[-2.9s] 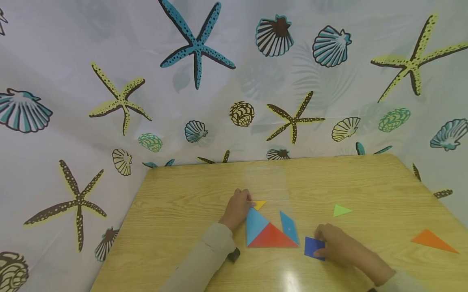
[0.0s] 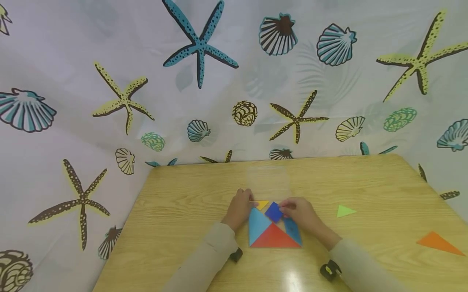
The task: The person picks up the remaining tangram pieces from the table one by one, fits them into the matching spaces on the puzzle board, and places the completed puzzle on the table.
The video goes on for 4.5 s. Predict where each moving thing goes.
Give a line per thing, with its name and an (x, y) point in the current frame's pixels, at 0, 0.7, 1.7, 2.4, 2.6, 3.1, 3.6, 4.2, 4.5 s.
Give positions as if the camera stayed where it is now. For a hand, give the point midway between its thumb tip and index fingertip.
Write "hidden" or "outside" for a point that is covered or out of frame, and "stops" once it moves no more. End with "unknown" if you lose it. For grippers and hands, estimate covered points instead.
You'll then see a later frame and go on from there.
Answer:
right hand: (279, 205) (273, 208) (271, 209) (270, 209) (270, 209) (270, 209) (270, 209) (269, 209) (275, 207)

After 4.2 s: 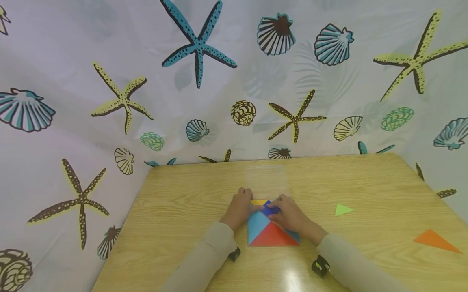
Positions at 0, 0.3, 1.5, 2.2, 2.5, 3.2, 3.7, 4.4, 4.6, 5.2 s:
small green triangle tangram piece: (342, 210) (342, 210) (341, 209) (341, 209) (337, 208) (330, 204) (324, 206) (302, 214) (295, 215) (282, 217)
right hand: (268, 208) (273, 206) (338, 204) (336, 208) (336, 205) (331, 202) (323, 201) (302, 205) (295, 205) (282, 206)

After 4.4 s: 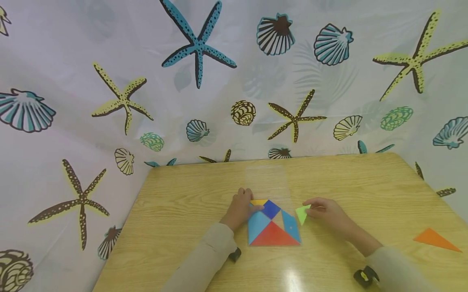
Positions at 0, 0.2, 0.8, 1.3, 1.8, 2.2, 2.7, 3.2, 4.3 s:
small green triangle tangram piece: (302, 213) (295, 215) (282, 217) (280, 219) stops
right hand: (302, 205) (296, 205) (283, 206) (279, 207) (277, 207) (277, 208) (275, 212) stops

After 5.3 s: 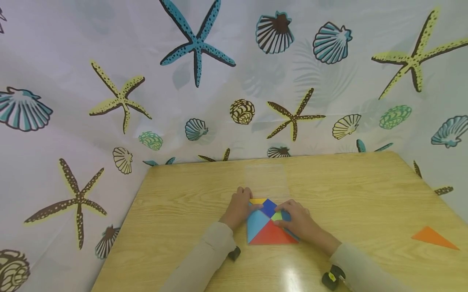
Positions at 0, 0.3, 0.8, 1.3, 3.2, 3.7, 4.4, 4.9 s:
orange triangle tangram piece: (431, 237) (431, 237) (431, 237) (431, 237) hidden (410, 229) (364, 219) (330, 215)
right hand: (274, 212) (281, 206) (310, 204) (348, 210) unknown

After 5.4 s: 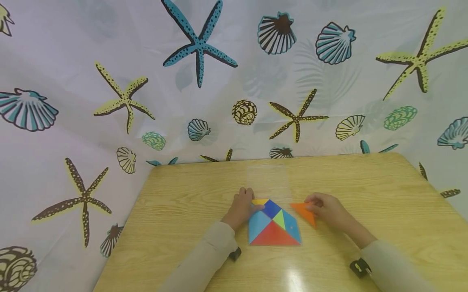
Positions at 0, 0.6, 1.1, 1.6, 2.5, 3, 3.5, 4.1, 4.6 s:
orange triangle tangram piece: (306, 212) (294, 208) (288, 205) (286, 205) (285, 204) (285, 204) (285, 205) (281, 203) (279, 202)
right hand: (304, 202) (292, 199) (285, 197) (284, 196) (284, 198) (284, 199) (285, 199) (281, 203) (276, 210)

